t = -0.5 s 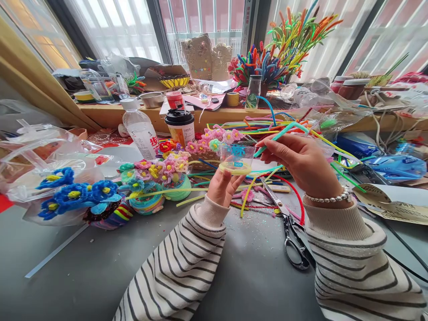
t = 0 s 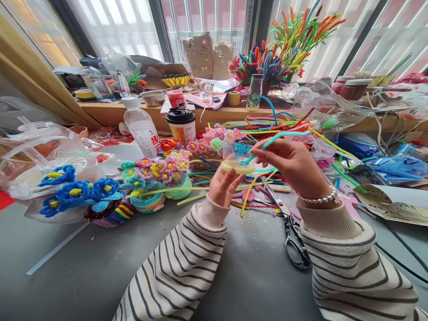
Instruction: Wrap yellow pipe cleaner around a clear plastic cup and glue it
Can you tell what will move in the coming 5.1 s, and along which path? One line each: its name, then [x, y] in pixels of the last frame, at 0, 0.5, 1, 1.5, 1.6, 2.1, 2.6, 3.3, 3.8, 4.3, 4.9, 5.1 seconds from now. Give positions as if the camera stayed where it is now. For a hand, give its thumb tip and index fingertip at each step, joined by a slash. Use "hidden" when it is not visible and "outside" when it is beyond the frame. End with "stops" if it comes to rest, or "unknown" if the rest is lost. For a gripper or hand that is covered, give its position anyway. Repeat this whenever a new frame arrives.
turquoise pipe cleaner: [277, 136] [278, 135] [279, 130] [277, 132] [278, 132] [275, 134] [285, 131] [277, 132] [271, 137] [274, 141] stops
left hand: [233, 165]/[234, 156] [240, 170]/[229, 154] [237, 169]/[226, 157] [238, 170]/[221, 159] [238, 170]/[221, 159] [246, 176]/[220, 158] [221, 159]/[232, 160] [238, 167]/[234, 156] [237, 166]/[233, 156] [237, 167]/[238, 158] [239, 165]/[235, 159] [244, 168]/[236, 159]
right hand: [255, 155]/[252, 153] [258, 154]/[254, 154] [260, 150]/[252, 145] [258, 151]/[250, 147] [260, 150]/[253, 147] [255, 153]/[251, 154] [266, 149]/[260, 153] [260, 152]/[254, 154] [249, 161]/[249, 157] stops

